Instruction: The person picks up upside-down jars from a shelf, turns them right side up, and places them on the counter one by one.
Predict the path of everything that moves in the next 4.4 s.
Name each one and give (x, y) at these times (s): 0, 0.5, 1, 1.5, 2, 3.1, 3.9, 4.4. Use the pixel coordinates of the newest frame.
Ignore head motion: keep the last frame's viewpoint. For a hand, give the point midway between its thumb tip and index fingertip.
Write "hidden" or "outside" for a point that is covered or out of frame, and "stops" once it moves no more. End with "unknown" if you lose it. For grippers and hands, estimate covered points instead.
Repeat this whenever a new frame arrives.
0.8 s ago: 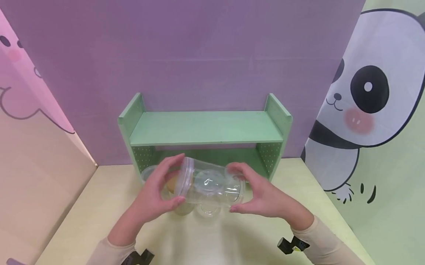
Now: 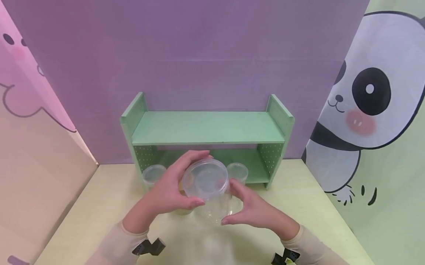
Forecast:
large clear plastic jar with clear lid: (210, 191) (210, 194) (211, 194) (216, 193) (223, 193) (262, 190) stops
left hand: (202, 176) (207, 179) (198, 168) (128, 137) stops
right hand: (214, 197) (209, 198) (209, 199) (214, 199) (222, 199) (257, 196) (254, 192) (253, 192)

